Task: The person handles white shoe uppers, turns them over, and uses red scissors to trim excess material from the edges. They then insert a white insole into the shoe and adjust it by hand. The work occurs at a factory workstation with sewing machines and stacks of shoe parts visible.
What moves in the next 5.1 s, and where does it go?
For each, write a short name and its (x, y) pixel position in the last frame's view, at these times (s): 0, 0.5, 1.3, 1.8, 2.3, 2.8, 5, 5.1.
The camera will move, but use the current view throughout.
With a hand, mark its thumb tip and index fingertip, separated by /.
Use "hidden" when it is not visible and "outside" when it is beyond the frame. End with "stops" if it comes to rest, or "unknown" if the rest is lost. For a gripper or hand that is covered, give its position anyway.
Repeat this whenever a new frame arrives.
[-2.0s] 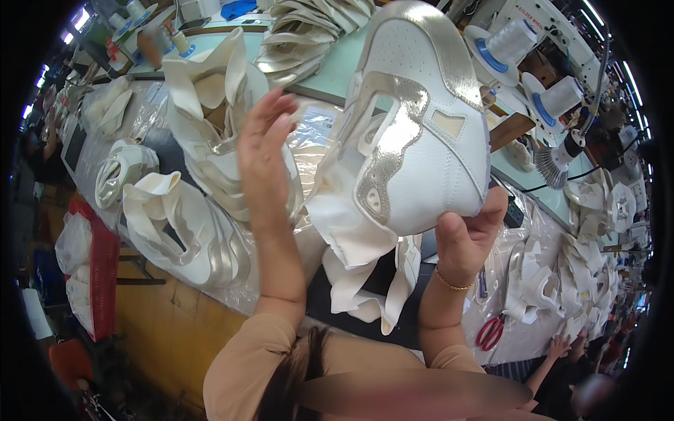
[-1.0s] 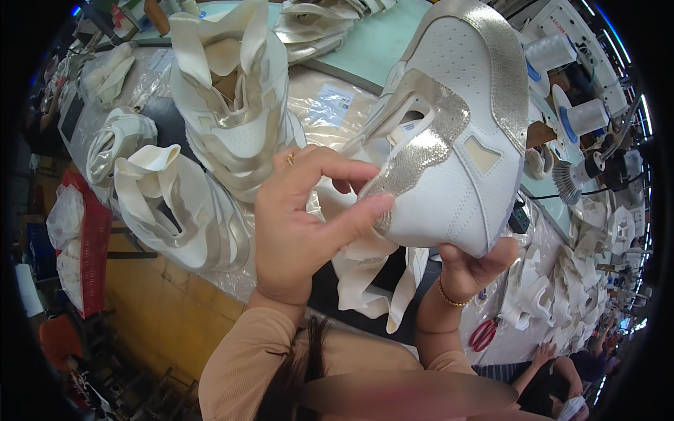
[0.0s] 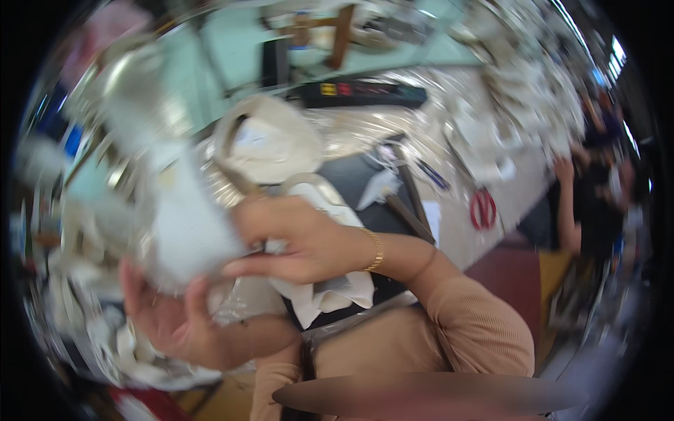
white and gold shoe upper: (168, 179) (161, 206) (180, 202) (173, 200) (187, 198) (185, 199) (177, 206) (179, 203)
small dark thread snips: (433, 175) (426, 156) (400, 97) (211, 237) (213, 239) (215, 235) (375, 149) (360, 162)
left hand: (190, 273)/(122, 259) (151, 269)/(95, 273) (209, 276)/(129, 261) (204, 282)/(128, 267) (214, 285)/(135, 264) (211, 282)/(135, 261) (188, 271)/(127, 249) (188, 268)/(129, 246)
right hand: (236, 277)/(241, 246) (407, 164)/(408, 158) (378, 125)/(390, 77) (238, 235)/(185, 230) (244, 225)/(191, 230) (244, 220)/(193, 224) (346, 184)/(328, 139) (338, 199)/(315, 158)

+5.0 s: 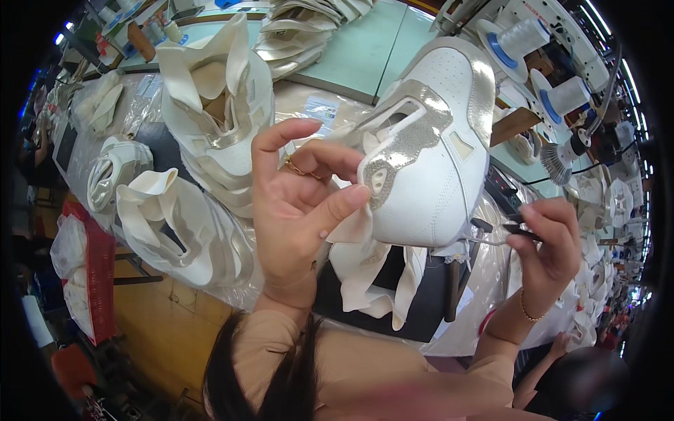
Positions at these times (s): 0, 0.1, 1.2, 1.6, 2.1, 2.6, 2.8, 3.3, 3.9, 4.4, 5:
white and gold shoe upper: (423, 153) (425, 152) (426, 147) (424, 152) (402, 134) (423, 134) (430, 128) (438, 142) (430, 135) (401, 140) (334, 89)
small dark thread snips: (521, 230) (515, 232) (408, 211) (523, 249) (505, 270) (490, 285) stops
left hand: (369, 200)/(308, 123) (372, 197)/(312, 124) (378, 204)/(317, 126) (366, 198)/(303, 121) (335, 199)/(254, 129) (344, 214)/(251, 136) (349, 213)/(259, 133) (367, 198)/(314, 110) (334, 163)/(334, 96) (346, 173)/(330, 93) (300, 121)/(289, 87)
right hand: (497, 237)/(521, 208) (492, 242)/(515, 213) (435, 213)/(422, 193) (513, 249)/(522, 240) (487, 252)/(495, 239) (475, 270)/(451, 188) (449, 246)/(448, 194) (456, 228)/(451, 191) (462, 213)/(453, 189) (466, 202)/(459, 173) (440, 196)/(434, 192)

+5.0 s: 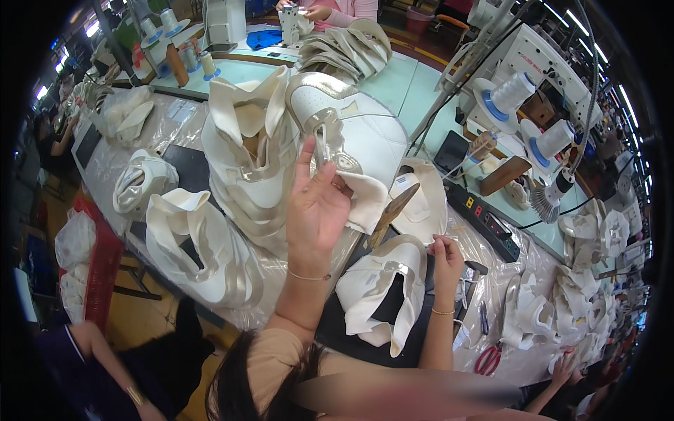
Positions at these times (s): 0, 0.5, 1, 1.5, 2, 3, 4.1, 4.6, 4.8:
white and gold shoe upper: (353, 142) (371, 145) (368, 147) (368, 152) (367, 153) (367, 154) (367, 152) (361, 151) (360, 145)
left hand: (325, 166)/(317, 136) (345, 173)/(347, 149) (346, 169)/(343, 149) (343, 166)/(349, 150) (342, 167)/(350, 148) (343, 166)/(349, 148) (334, 164)/(350, 151) (333, 161)/(349, 149) (341, 153)/(347, 142)

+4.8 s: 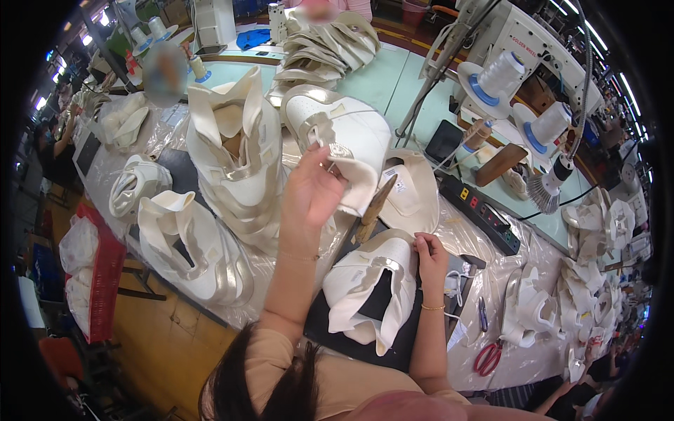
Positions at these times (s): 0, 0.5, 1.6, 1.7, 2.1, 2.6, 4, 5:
white and gold shoe upper: (339, 139) (363, 92) (314, 34) (319, 33) (321, 30) (321, 36) outside hidden
white and gold shoe upper: hidden hidden (409, 17) (409, 17) (409, 17) (403, 27) (512, 228) (496, 199)
left hand: (319, 148)/(326, 136) (346, 83)/(345, 79) (315, 5)/(315, 7) (314, 7)/(313, 9) (314, 6)/(316, 7) (309, 27)/(305, 17) (357, 73)/(355, 71) (479, 263)/(487, 211)

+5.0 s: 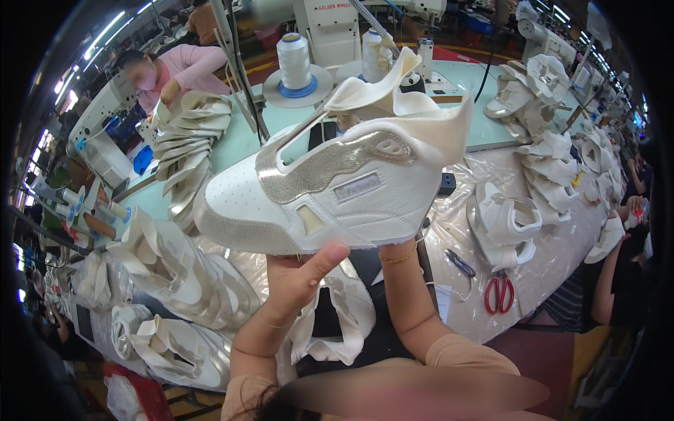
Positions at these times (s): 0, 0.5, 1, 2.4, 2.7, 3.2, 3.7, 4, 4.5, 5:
white and gold shoe upper: (337, 184) (335, 188) (341, 187) (303, 178) (294, 178) (283, 187) (268, 203) (274, 205) (289, 194) (292, 195)
left hand: (340, 260)/(317, 209) (343, 258)/(325, 212) (346, 255)/(331, 213) (309, 216)/(312, 171) (288, 217)/(299, 166) (304, 229)/(304, 188) (264, 251)/(269, 191) (248, 256)/(257, 197) (235, 250)/(258, 226) (237, 239)/(261, 227)
right hand: (407, 173)/(381, 153) (409, 176)/(381, 156) (415, 178)/(387, 155) (397, 168)/(359, 146) (382, 170)/(342, 152) (368, 177)/(329, 156) (388, 166)/(387, 164) (414, 175)/(388, 170) (370, 212)/(359, 166) (372, 220)/(368, 168)

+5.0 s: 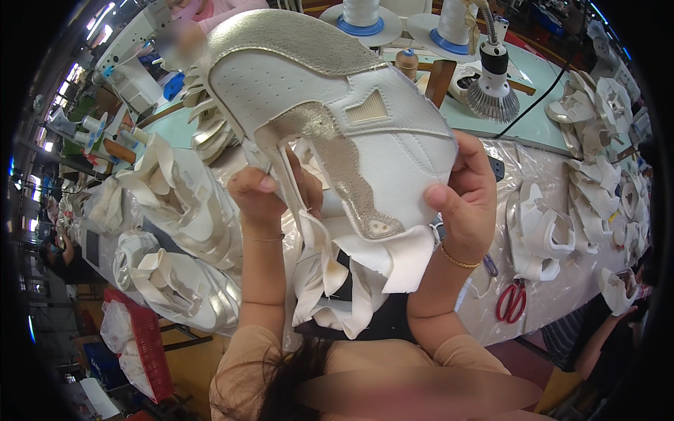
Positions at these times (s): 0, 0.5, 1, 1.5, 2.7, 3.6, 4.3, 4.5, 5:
white and gold shoe upper: (337, 142) (336, 142) (335, 139) (334, 141) (338, 129) (347, 132) (355, 149) (361, 146) (370, 147)
left hand: (260, 183)/(291, 172) (254, 189)/(293, 174) (250, 184)/(290, 160) (253, 191)/(298, 164) (318, 141)/(329, 112) (333, 124)/(344, 112) (298, 75)/(317, 91) (209, 103)/(232, 95) (281, 160)/(273, 150)
right hand: (427, 196)/(433, 133) (425, 194)/(431, 130) (421, 189)/(427, 126) (426, 188)/(430, 124) (394, 209)/(426, 115) (390, 198)/(423, 111) (376, 202)/(395, 114) (380, 199)/(403, 113) (392, 203)/(420, 115)

